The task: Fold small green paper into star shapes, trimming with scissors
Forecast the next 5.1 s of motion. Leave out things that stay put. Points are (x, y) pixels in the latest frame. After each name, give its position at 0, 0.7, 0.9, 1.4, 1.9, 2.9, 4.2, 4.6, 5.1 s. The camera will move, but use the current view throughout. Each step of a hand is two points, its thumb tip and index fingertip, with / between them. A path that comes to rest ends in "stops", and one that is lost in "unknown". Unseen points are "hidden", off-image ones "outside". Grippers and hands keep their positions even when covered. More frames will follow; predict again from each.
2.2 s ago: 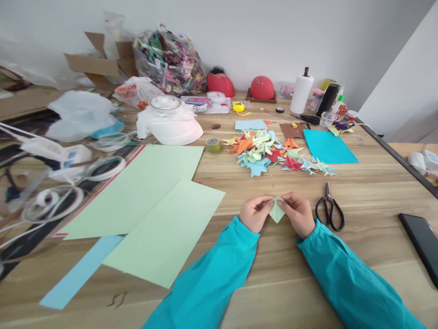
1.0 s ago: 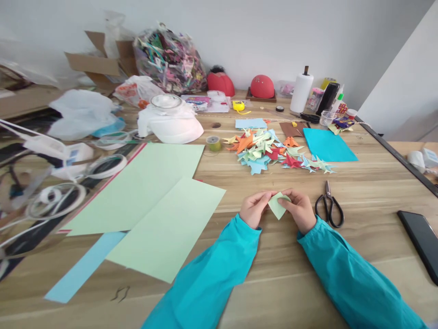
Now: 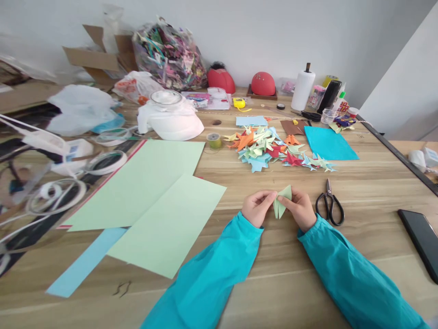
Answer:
small folded green paper: (281, 202) (277, 207) (276, 208) (281, 201) (281, 201) (282, 204) (279, 211) stops
right hand: (277, 199)/(279, 199) (271, 203)/(275, 205) (272, 204)/(274, 204) (279, 197)/(279, 197) (277, 199)/(279, 198) (279, 200)/(281, 198) (275, 208)/(275, 207) stops

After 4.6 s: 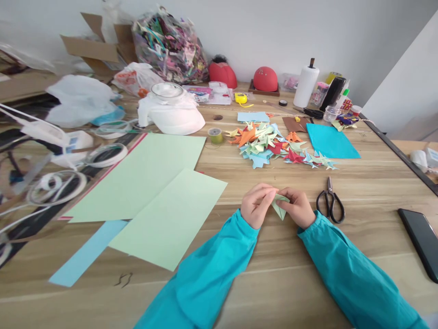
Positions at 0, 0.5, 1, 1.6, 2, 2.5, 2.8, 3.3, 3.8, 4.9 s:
small folded green paper: (280, 207) (281, 206) (280, 206) (281, 202) (280, 199) (277, 194) (276, 195) (277, 198) (276, 202) (273, 207)
left hand: (275, 193)/(281, 193) (276, 196)/(282, 194) (276, 195)/(280, 198) (272, 192)/(278, 188) (277, 194)/(278, 190) (275, 192)/(272, 185) (275, 192)/(274, 186) (280, 196)/(277, 189) (283, 197)/(279, 192) (269, 185)/(276, 196)
right hand: (276, 202)/(277, 200) (275, 202)/(278, 202) (276, 203)/(276, 201) (277, 198)/(279, 197) (282, 193)/(277, 196) (287, 189)/(279, 195) (283, 191)/(278, 197) (276, 197)/(276, 200) (277, 197)/(278, 203) (274, 202)/(278, 209)

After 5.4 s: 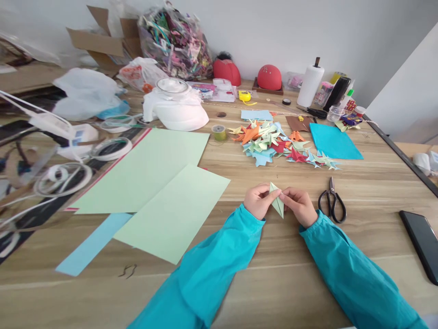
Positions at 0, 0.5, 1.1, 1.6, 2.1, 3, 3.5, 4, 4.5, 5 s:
small folded green paper: (276, 200) (276, 196) (274, 192) (277, 192) (274, 192) (270, 195) (270, 194) (272, 197) (274, 197) (271, 194)
left hand: (283, 190)/(280, 195) (283, 192)/(280, 193) (279, 188)/(277, 191) (281, 191)/(280, 188) (282, 191)/(278, 189) (277, 187)/(275, 188) (276, 187)/(274, 185) (281, 194)/(279, 191) (284, 196)/(282, 188) (281, 194)/(278, 185)
right hand: (280, 195)/(281, 202) (278, 195)/(284, 208) (274, 203)/(278, 214) (276, 199)/(277, 208) (275, 201)/(278, 212) (271, 205)/(279, 213) (271, 204)/(279, 213) (273, 203)/(284, 216) (275, 203)/(289, 216) (272, 205)/(287, 218)

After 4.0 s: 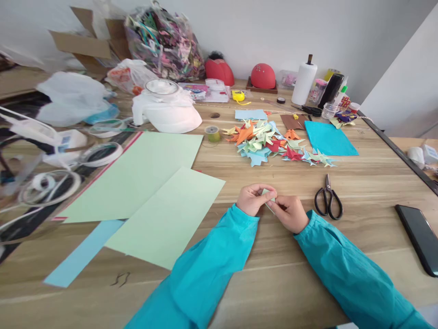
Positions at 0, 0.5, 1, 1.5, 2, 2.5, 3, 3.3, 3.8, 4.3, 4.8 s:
small folded green paper: (268, 196) (270, 197) (267, 194) (265, 195) (264, 199) (267, 198) (269, 194) (268, 192) (275, 209) (274, 199) (276, 203)
left hand: (277, 194)/(275, 191) (279, 196)/(277, 187) (276, 193)/(273, 185) (276, 192)/(273, 188) (273, 189)/(272, 179) (277, 189)/(276, 185) (274, 189)/(271, 187) (273, 187)/(269, 181) (285, 203)/(281, 198) (277, 190)/(278, 194) (281, 192)/(275, 200)
right hand: (268, 203)/(280, 215) (271, 203)/(285, 215) (268, 205)/(284, 218) (268, 204)/(283, 217) (265, 207)/(279, 220) (267, 205)/(280, 220) (269, 201)/(280, 217) (270, 200)/(277, 218) (277, 193)/(284, 211) stops

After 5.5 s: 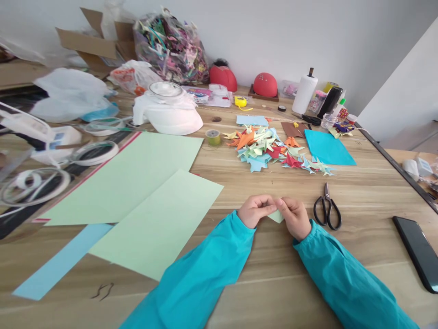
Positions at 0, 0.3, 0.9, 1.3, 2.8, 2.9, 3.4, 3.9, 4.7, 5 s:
small folded green paper: (276, 215) (279, 206) (277, 201) (276, 201) (280, 202) (279, 202) (279, 203) (282, 196) (276, 201) (276, 194)
left hand: (282, 207)/(273, 211) (281, 202)/(276, 204) (278, 200)/(276, 200) (278, 201)/(276, 204) (279, 204)/(280, 191) (278, 204)/(280, 192) (280, 200)/(277, 196) (279, 201)/(277, 195) (270, 200)/(274, 197) (279, 203)/(274, 186)
right hand: (277, 201)/(284, 217) (284, 195)/(282, 206) (277, 201)/(277, 200) (278, 200)/(278, 202) (284, 193)/(285, 194) (284, 193)/(284, 195) (284, 194)/(279, 198) (284, 193)/(279, 195) (280, 198)/(281, 196) (279, 198)/(285, 190)

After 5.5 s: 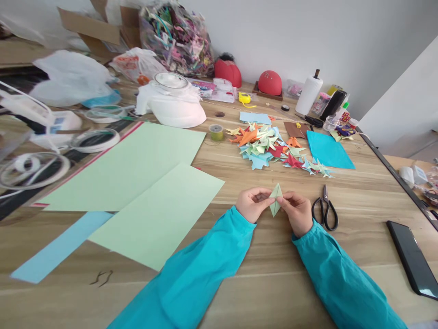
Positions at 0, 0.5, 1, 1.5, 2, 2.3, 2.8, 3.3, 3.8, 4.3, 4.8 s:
small folded green paper: (276, 199) (277, 198) (278, 198) (280, 211) (279, 213) (280, 214) (279, 207) (280, 204) (280, 205) (280, 193) (281, 190)
left hand: (280, 199)/(275, 195) (279, 197)/(278, 199) (281, 199)/(279, 202) (282, 208)/(280, 214) (288, 214)/(283, 213) (285, 214)/(278, 218) (287, 211)/(280, 210) (286, 209)/(282, 209) (285, 202)/(277, 208) (286, 205)/(280, 202) (285, 210)/(281, 196)
right hand: (277, 199)/(278, 199) (280, 196)/(280, 200) (279, 198)/(284, 206) (279, 202)/(285, 207) (280, 199)/(288, 208) (283, 196)/(287, 207) (286, 192)/(287, 206) (281, 197)/(280, 214) (279, 198)/(273, 210) (284, 192)/(282, 207) (281, 194)/(284, 205)

